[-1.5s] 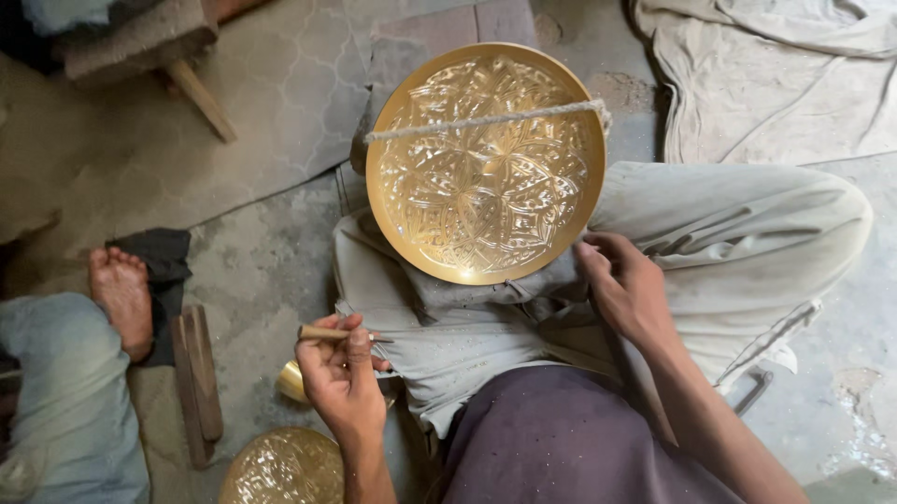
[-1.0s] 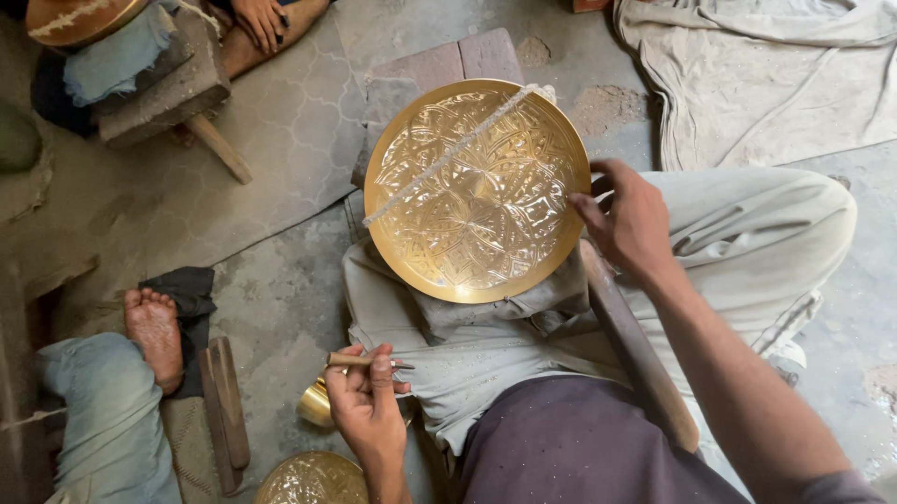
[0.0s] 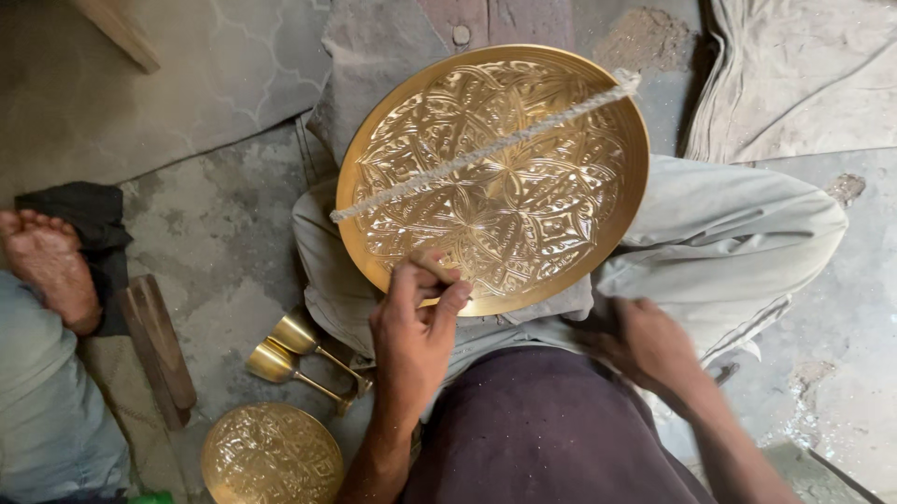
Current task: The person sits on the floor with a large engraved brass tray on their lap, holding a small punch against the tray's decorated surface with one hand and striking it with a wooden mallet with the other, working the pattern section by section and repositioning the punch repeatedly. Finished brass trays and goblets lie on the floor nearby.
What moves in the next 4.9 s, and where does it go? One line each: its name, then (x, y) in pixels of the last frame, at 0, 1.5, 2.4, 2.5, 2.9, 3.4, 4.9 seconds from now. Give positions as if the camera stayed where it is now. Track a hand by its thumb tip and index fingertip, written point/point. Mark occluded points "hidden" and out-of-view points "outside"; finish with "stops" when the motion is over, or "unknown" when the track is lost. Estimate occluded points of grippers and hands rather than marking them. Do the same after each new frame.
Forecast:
small wooden-handled punch: (440, 272) (423, 312) (442, 295) (437, 291) (444, 295) (441, 294) (429, 302)
flat wooden mallet: (596, 325) (446, 198) (368, 229) (342, 198) (411, 227) (397, 226) (376, 217)
left hand: (462, 292)/(443, 273) (449, 308)/(424, 291) (466, 295)/(448, 300) (464, 296)/(444, 293) (466, 296)/(448, 298) (464, 295)/(447, 297) (454, 303)/(437, 301)
right hand: (593, 335)/(615, 309) (624, 217)/(584, 160) (574, 191)/(505, 169) (565, 196)/(511, 137) (603, 179)/(540, 170) (600, 195)/(522, 170) (562, 218)/(513, 163)

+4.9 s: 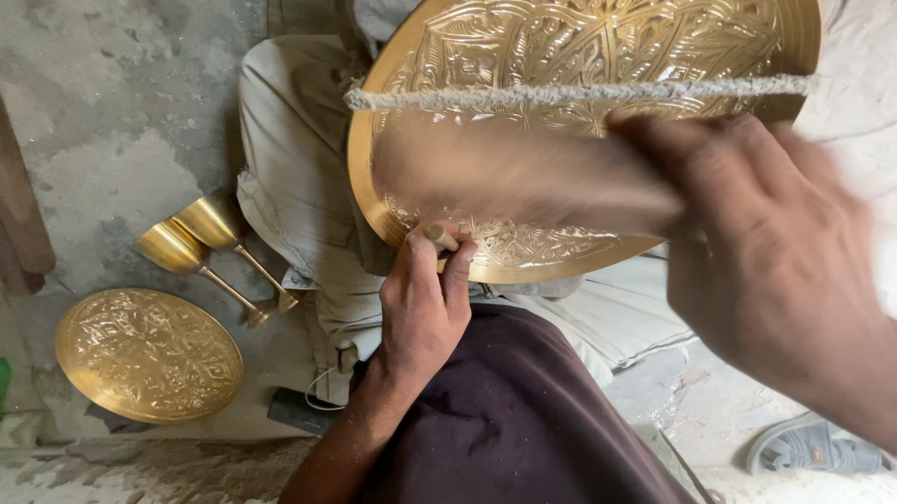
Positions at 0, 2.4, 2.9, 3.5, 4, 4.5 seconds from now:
small wooden-handled punch: (443, 238) hidden (468, 232) (472, 231) (475, 230) (463, 238)
flat wooden mallet: (568, 175) (752, 148) (695, 221) (641, 219) (629, 219) (601, 199)
white braided cord: (580, 94) (582, 104) (599, 96) stops
left hand: (472, 248)/(452, 240) outside (489, 241)/(472, 224) (501, 236)/(479, 231) (498, 236)/(478, 226) (486, 243)/(465, 234)
right hand: (674, 207)/(651, 110) (681, 216)/(775, 169) (657, 294)/(726, 227) (662, 187)/(658, 145) (682, 207)/(673, 159) (707, 208)/(698, 174)

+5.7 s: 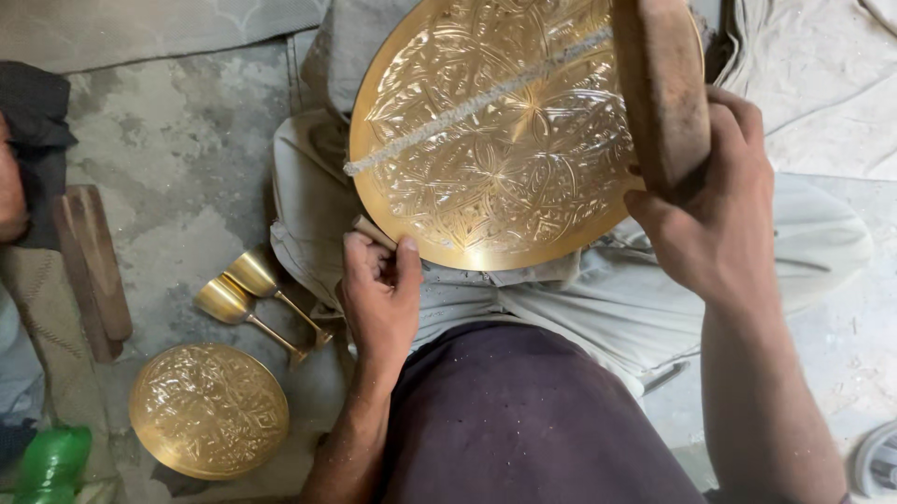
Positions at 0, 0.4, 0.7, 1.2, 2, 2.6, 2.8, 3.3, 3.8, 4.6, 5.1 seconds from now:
small wooden-handled punch: (376, 234) (408, 256) (460, 236) hidden hidden hidden hidden hidden hidden hidden (430, 256)
flat wooden mallet: (664, 105) (654, 187) (613, 215) (548, 193) (542, 180) (550, 194) (547, 196) (557, 193) (553, 202) (562, 211) (576, 202)
left hand: (409, 237)/(390, 248) (436, 262)/(402, 229) (485, 247)/(465, 221) (491, 255)/(466, 249) (490, 251)/(470, 252) (487, 249)/(467, 234) (486, 248)/(466, 233) (486, 250)/(463, 231) (484, 248)/(462, 233) (482, 260)/(464, 251) (457, 256)/(437, 244)
right hand: (641, 200)/(683, 121) (705, 228)/(713, 158) (700, 242)/(672, 169) (641, 172)/(608, 124) (642, 161)/(586, 110) (661, 166)/(592, 115) (646, 161)/(586, 121) (647, 161)/(587, 126) (638, 161)/(588, 111) (647, 195)/(607, 143) (663, 187)/(625, 145)

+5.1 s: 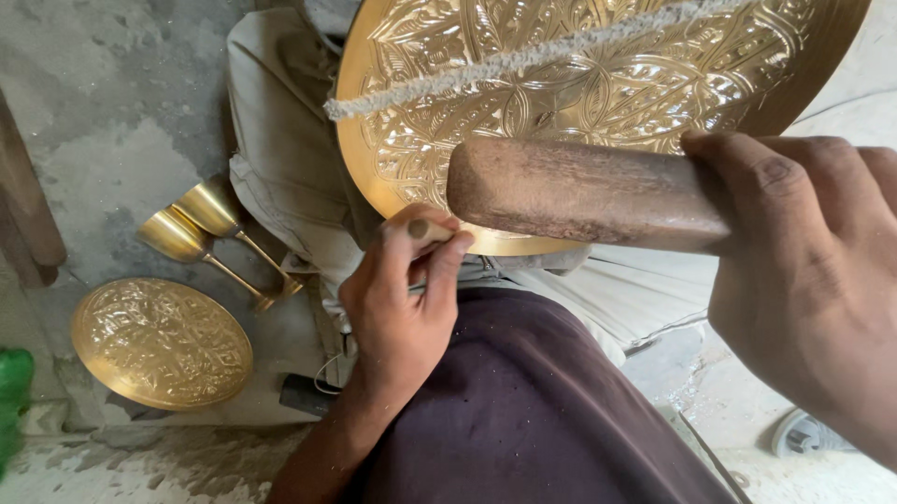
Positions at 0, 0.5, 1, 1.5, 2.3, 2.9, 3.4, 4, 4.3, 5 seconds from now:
small wooden-handled punch: (432, 232) (472, 222) (463, 219) (465, 216) (467, 212) (430, 212) (464, 210) stops
flat wooden mallet: (624, 196) (594, 175) (595, 176) (593, 174) (615, 180) (624, 175) (614, 174) (598, 152) (597, 122) (634, 98)
left hand: (464, 236)/(442, 218) (497, 228)/(468, 214) (488, 225)/(461, 213) (489, 222)/(459, 206) (490, 218)/(463, 209) (470, 220)/(446, 199) (487, 221)/(459, 193) stops
right hand: (740, 198)/(711, 137) (708, 175)/(684, 107) (702, 184)/(654, 109) (704, 175)/(670, 93) (740, 180)/(680, 109) (744, 173)/(707, 112) (739, 168)/(691, 74) (734, 169)/(705, 84) (713, 164)/(682, 93) (730, 163)/(676, 81)

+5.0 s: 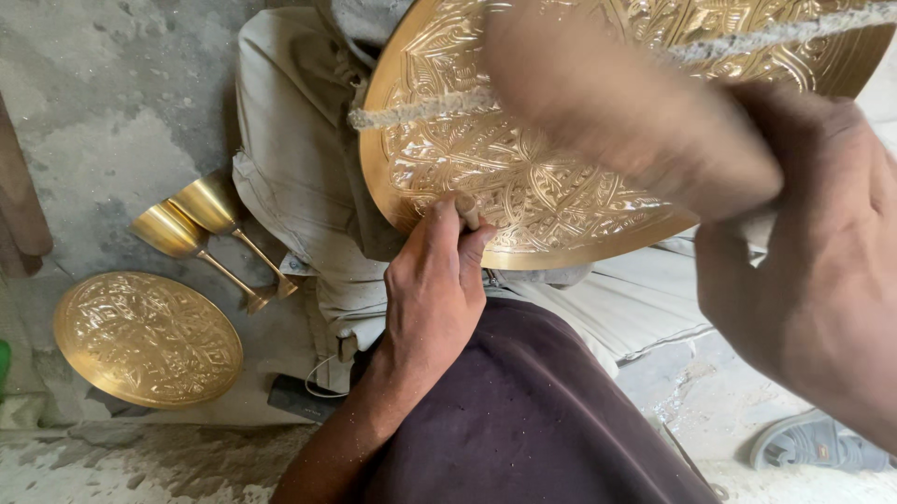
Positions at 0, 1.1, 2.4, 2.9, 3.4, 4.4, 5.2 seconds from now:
large engraved brass tray: (621, 81) (621, 81) (609, 143) (601, 127) (605, 111) stops
small wooden-handled punch: (468, 213) (283, 231) (345, 97) (359, 104) (452, 81) (684, 24) (673, 33)
flat wooden mallet: (645, 119) outside (570, 282) (570, 282) (570, 282) outside (793, 61)
white braided cord: (680, 55) (680, 55) (607, 63) (621, 68) (689, 98) stops
left hand: (490, 228)/(467, 208) (331, 221)/(289, 208) (384, 134)/(374, 87) (385, 125)/(361, 82) (386, 111)/(354, 60) (683, 61)/outside (673, 78)/(676, 38)
right hand: (737, 188)/(690, 107) (792, 280)/(847, 236) outside outside outside outside (896, 125)/outside

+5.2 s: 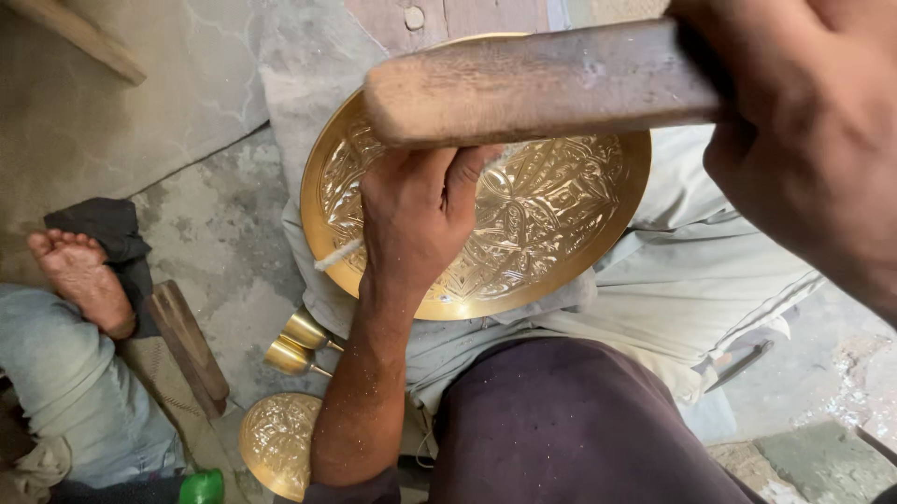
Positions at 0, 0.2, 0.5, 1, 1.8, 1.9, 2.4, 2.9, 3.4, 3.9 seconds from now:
small wooden-handled punch: (471, 119) (471, 121) (470, 123) (470, 123) (469, 123) (469, 123) (314, 317) (359, 355) (441, 273) (523, 266)
flat wooden mallet: (589, 81) (579, 80) (821, 46) (554, 83) (580, 84) (637, 75) (780, 195) (768, 210) (789, 198) (721, 255)
left hand: (495, 142)/(479, 119) (489, 145)/(472, 124) (489, 137)/(467, 108) (493, 141)/(472, 126) (492, 141)/(474, 122) (493, 142)/(473, 120) (354, 295)/(313, 292) (391, 350)/(362, 342) (470, 279)/(451, 256) (492, 273)/(528, 251)
right hand: (720, 77)/(695, 29) (733, 73)/(707, 32) (732, 73)/(697, 38) (722, 94)/(686, 71) (730, 104)/(711, 75) (736, 112)/(715, 69) (717, 249)/(770, 224) (717, 252)/(754, 227) (712, 259)/(759, 228) (664, 311)/(695, 269)

